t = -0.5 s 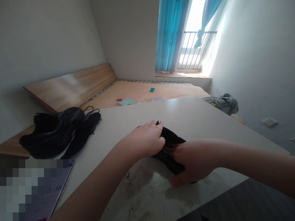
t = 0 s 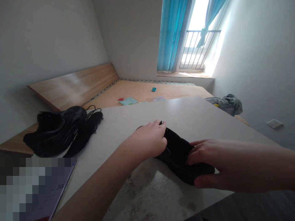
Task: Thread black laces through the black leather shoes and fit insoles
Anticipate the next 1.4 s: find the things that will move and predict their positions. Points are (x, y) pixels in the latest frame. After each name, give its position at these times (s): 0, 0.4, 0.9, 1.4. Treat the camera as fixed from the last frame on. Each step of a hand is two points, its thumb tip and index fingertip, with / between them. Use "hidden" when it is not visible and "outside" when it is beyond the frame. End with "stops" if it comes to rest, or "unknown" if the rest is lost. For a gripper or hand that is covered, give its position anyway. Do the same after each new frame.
black leather shoe: (175, 155) (170, 163) (171, 163) (173, 161)
left hand: (162, 137)/(164, 123) (160, 131)/(172, 115) (162, 135)/(164, 138) (163, 143)/(164, 142)

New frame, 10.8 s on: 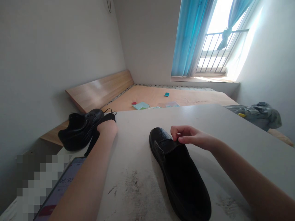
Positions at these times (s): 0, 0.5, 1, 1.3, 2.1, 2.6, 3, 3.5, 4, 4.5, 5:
black shoelace: hidden (115, 125) (143, 146) (163, 90) (156, 86) (165, 117) (177, 130) (178, 133) (176, 135) (174, 134) (173, 118)
left hand: (118, 125)/(114, 123) (114, 110)/(114, 116) (160, 109)/(161, 116) (136, 99)/(138, 112) (88, 79)/(90, 72) (176, 132)/(175, 124) (178, 142)/(177, 142) (175, 139)/(172, 143) (173, 143)/(173, 144) (173, 134)/(169, 136) (174, 113)/(169, 119)
right hand: (179, 140)/(176, 142) (176, 141)/(171, 146) (147, 119)/(143, 130) (196, 69)/(204, 92) (226, 88)/(230, 98) (175, 112)/(173, 119) (181, 128)/(176, 129) (179, 138)/(181, 141) (177, 141)/(181, 145) (178, 140)/(181, 144) (177, 127)/(177, 139)

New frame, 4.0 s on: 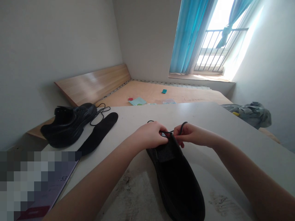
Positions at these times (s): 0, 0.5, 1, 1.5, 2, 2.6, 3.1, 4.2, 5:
black shoelace: (171, 132) (170, 131) (169, 114) (153, 114) (141, 121) (149, 131) (151, 137) (138, 123) (151, 127)
left hand: (168, 141)/(168, 142) (168, 131)/(164, 134) (170, 108)/(165, 115) (138, 92)/(127, 102) (133, 110)/(125, 111) (141, 137)/(142, 145) (140, 146)/(142, 154) (144, 143)/(149, 141) (157, 117)/(151, 124)
right hand: (172, 139)/(176, 143) (173, 138)/(177, 141) (173, 124)/(173, 138) (144, 120)/(153, 123) (153, 127)/(161, 132) (149, 135)/(157, 140) (156, 141)/(156, 144) (156, 143)/(157, 145) (157, 112)/(159, 120)

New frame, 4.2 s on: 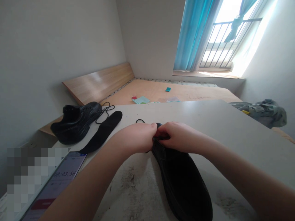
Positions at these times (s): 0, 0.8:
black shoelace: (142, 122) (156, 125)
left hand: (149, 141)/(153, 139) (162, 115)/(156, 123)
right hand: (161, 142)/(161, 144) (162, 111)/(164, 118)

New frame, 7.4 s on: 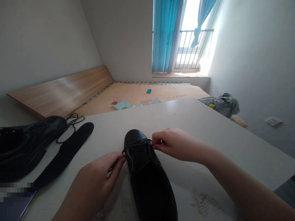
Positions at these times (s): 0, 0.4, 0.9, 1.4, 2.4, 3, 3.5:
left hand: (124, 160)/(124, 163) (124, 166)/(125, 158) (120, 162)/(123, 159) (116, 165)/(124, 153) (126, 161)/(135, 152) (117, 166)/(126, 156) (122, 165)/(124, 165)
right hand: (156, 146)/(157, 149) (155, 145)/(146, 145) (152, 149)/(146, 150) (150, 149)/(146, 150) (149, 164)/(146, 153) (157, 153)/(148, 150) (157, 149)/(152, 150)

